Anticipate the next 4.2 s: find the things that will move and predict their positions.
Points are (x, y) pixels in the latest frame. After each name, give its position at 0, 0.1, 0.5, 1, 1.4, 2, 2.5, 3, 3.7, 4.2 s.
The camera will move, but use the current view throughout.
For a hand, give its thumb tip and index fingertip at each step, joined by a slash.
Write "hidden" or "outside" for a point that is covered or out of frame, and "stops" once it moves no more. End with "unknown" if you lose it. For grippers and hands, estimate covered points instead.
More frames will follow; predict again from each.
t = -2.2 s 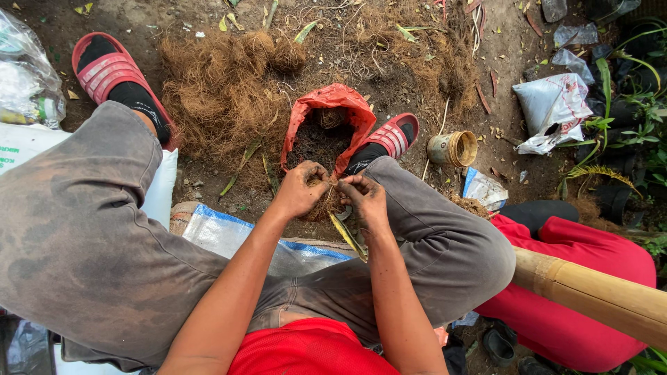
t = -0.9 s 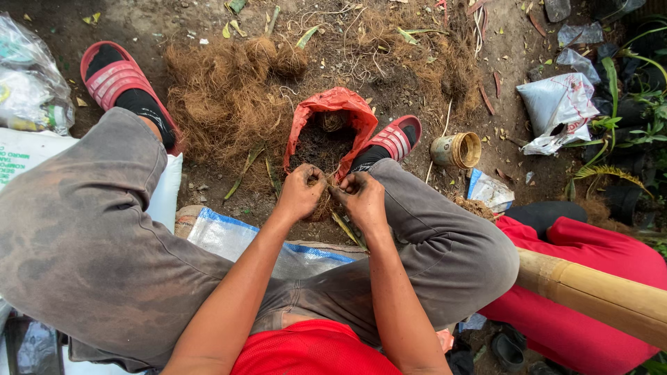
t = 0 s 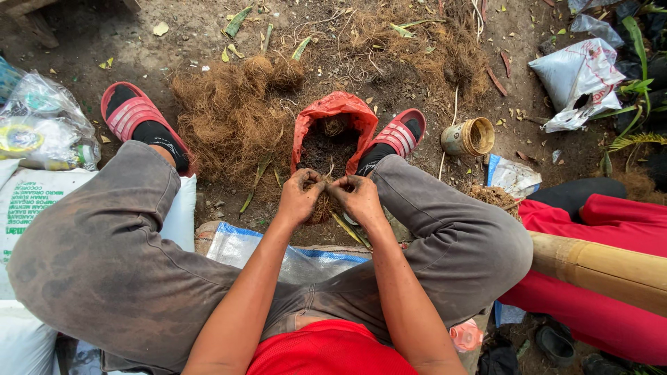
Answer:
left hand: (322, 184)/(320, 182) (321, 183)/(319, 182) (318, 181)/(317, 179) (319, 183)/(316, 179) (322, 191)/(320, 184) (325, 199)/(324, 192) (327, 203)/(323, 196) (328, 194)/(323, 191) stops

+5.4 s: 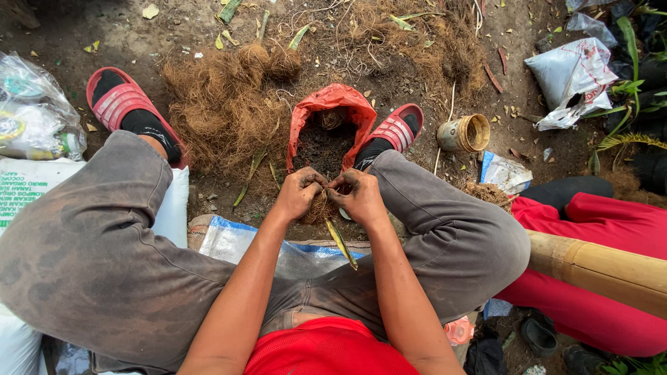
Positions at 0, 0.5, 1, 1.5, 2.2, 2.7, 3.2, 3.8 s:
coconut fiber ball with plant: (320, 206) (317, 206) (319, 206) (320, 204) (322, 206) (321, 205) (318, 197) (305, 171)
left hand: (317, 186)/(322, 184) (319, 183)/(323, 182) (320, 181)/(323, 180) (318, 178)/(320, 178) (319, 181)/(321, 179) (318, 180)/(321, 178) (304, 176)/(310, 172) (282, 164)/(279, 151)
right hand: (332, 192)/(334, 183) (328, 191)/(331, 184) (331, 188)/(331, 182) (329, 187)/(331, 181) (331, 196)/(332, 190) (330, 214)/(331, 204) (372, 191)/(357, 179) (303, 203)/(323, 153)

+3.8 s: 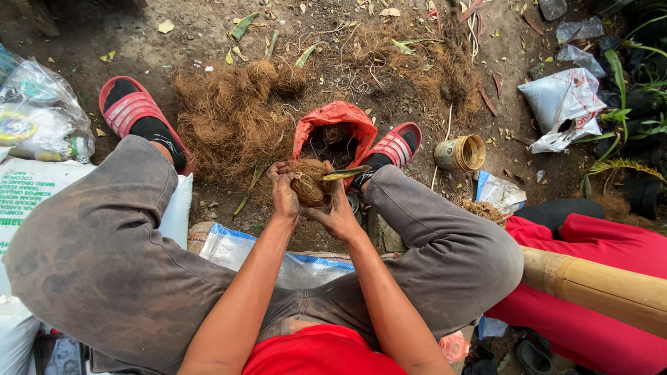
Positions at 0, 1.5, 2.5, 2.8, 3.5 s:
coconut fiber ball with plant: (310, 181) (340, 93) (318, 85) (321, 86) (328, 67)
left hand: (287, 174)/(284, 162) (284, 176)/(275, 162) (299, 182)/(295, 174) (303, 183)/(298, 175) (308, 179)/(313, 179)
right hand: (307, 212)/(328, 164) (329, 95)/(354, 83) (308, 102)/(332, 75) (315, 102)/(335, 76) (321, 99)/(334, 80)

